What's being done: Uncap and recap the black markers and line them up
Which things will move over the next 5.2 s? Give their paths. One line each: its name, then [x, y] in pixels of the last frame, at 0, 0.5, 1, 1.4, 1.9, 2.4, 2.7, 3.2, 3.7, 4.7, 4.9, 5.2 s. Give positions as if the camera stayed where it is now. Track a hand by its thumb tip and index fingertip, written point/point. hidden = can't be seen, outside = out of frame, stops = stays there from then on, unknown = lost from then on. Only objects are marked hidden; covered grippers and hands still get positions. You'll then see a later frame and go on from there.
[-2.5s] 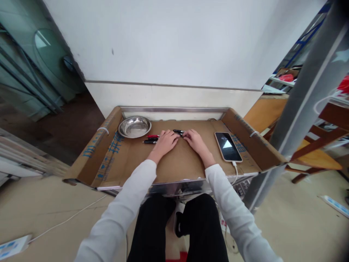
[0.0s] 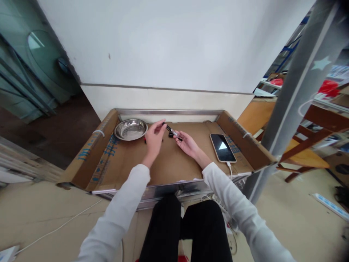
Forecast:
black marker: [173, 132] [178, 149] [173, 145] [179, 144] [176, 139] stops
black marker: [150, 142] [150, 142] [150, 142] [150, 142] [150, 142] [152, 144] [160, 147] [174, 136] [172, 132] [178, 144] stops
left hand: [165, 126]/[165, 121] [172, 148]/[173, 148] [170, 146]/[173, 143] [177, 146]/[178, 147] [174, 141]/[173, 142] [151, 145]/[153, 142] [162, 148]/[164, 146] [176, 138]/[176, 130] [169, 134]/[167, 130] [176, 148]/[176, 148] [173, 146]/[173, 147] [172, 145]/[172, 145]
right hand: [179, 132]/[177, 132] [183, 130]/[183, 130] [177, 147]/[174, 146] [185, 146]/[185, 145] [182, 141]/[180, 141] [174, 140]/[172, 141] [165, 144]/[164, 140] [179, 137]/[177, 137] [186, 139]/[184, 135] [184, 147]/[183, 146] [185, 146]/[184, 145] [185, 144]/[184, 142]

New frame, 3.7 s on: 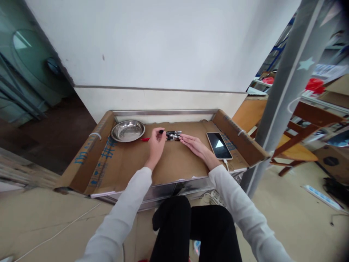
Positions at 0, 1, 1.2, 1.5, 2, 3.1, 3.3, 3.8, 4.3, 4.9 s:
black marker: [170, 132] [176, 144] stops
red marker: [148, 139] [148, 139] [148, 139] [148, 139] [152, 139] hidden hidden [177, 151] [172, 147] [176, 152]
left hand: [166, 134]/[165, 130] [174, 148]/[174, 148] [171, 146]/[171, 147] [170, 145]/[170, 145] [153, 143]/[153, 140] [175, 146]/[180, 137] [170, 142]/[174, 132] [176, 150]/[179, 150] [169, 149]/[174, 147] [176, 156]/[176, 154]
right hand: [183, 139]/[181, 135] [181, 147]/[180, 146] [182, 146]/[181, 145] [182, 143]/[182, 142] [176, 143]/[175, 143] [172, 138]/[171, 141] [172, 138]/[171, 140] [188, 141]/[187, 138] [179, 150]/[174, 143] [183, 156]/[179, 150]

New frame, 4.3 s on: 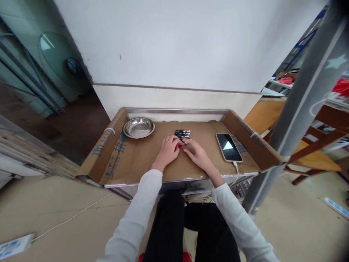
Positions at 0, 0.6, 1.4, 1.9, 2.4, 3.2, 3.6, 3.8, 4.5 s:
left hand: [178, 147]/[182, 145] [185, 155]/[185, 153] [180, 146]/[179, 143] [165, 143]/[164, 140] [167, 143]/[169, 140] [180, 148]/[180, 148] [180, 148]/[180, 147] [178, 146]/[178, 145] [172, 137]/[170, 137]
right hand: [188, 149]/[183, 142] [192, 155]/[187, 149] [193, 146]/[192, 144] [197, 146]/[196, 144] [196, 146]/[197, 139] [189, 149]/[190, 148] [192, 146]/[191, 145] [193, 146]/[191, 144] [186, 139]/[184, 138]

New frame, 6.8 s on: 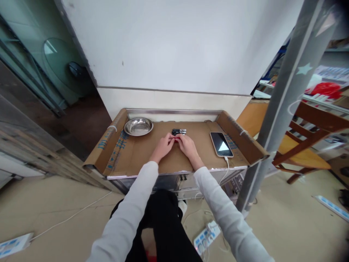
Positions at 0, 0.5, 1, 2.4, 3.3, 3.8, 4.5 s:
red marker: [174, 138] [176, 144] [177, 135] [158, 136] [155, 138] stops
left hand: [175, 140]/[176, 138] [179, 146]/[180, 143] [174, 140]/[176, 136] [159, 137]/[161, 135] [177, 143]/[176, 143] [175, 141]/[176, 141] [173, 141]/[178, 135]
right hand: [178, 139]/[175, 138] [185, 136]/[181, 135] [185, 135]/[182, 134] [187, 141]/[183, 140] [182, 142]/[180, 142] [180, 141]/[176, 140] [183, 140]/[179, 139]

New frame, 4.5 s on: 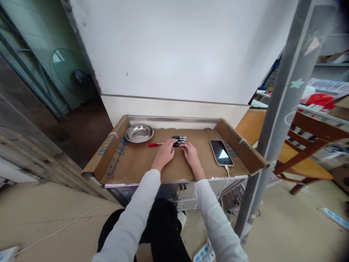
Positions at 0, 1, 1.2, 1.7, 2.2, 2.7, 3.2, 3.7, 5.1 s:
black marker: [179, 143] [179, 143] [179, 143] [179, 143] [179, 143] [179, 143] [179, 143] [179, 148] [178, 151]
black marker: [179, 146] [180, 145] [180, 143] [180, 143] [179, 143] [175, 143] [158, 147] [154, 147] [154, 147]
left hand: [173, 148]/[179, 142] [176, 147]/[177, 145] [175, 146]/[176, 144] [173, 145]/[176, 143] [173, 145]/[176, 143] [172, 146]/[173, 141] [157, 149]/[158, 146] [168, 149]/[170, 146] [176, 149]/[177, 148]
right hand: [183, 148]/[179, 146] [189, 145]/[185, 143] [189, 144]/[185, 142] [188, 144]/[184, 141] [187, 144]/[183, 141] [183, 150]/[178, 138] [187, 148]/[183, 146] [187, 148]/[185, 146] [180, 148]/[177, 148]

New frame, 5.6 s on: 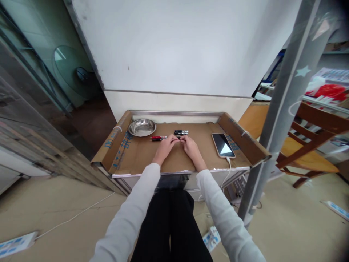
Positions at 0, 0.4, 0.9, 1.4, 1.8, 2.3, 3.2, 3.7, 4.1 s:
black marker: [179, 139] [179, 139] [179, 139] [179, 139] [181, 138] [181, 144] [180, 138] [168, 138] [162, 140]
left hand: [178, 141]/[178, 140] [179, 141]/[178, 142] [178, 140]/[178, 141] [178, 140]/[177, 142] [177, 141]/[181, 137] [181, 146]/[180, 144] [177, 141]/[177, 139] [168, 142]/[169, 139] [159, 143]/[161, 139]
right hand: [183, 140]/[180, 140] [183, 141]/[179, 141] [183, 140]/[180, 140] [180, 142]/[177, 141] [185, 139]/[183, 139] [193, 138]/[190, 139] [189, 139]/[186, 135] stops

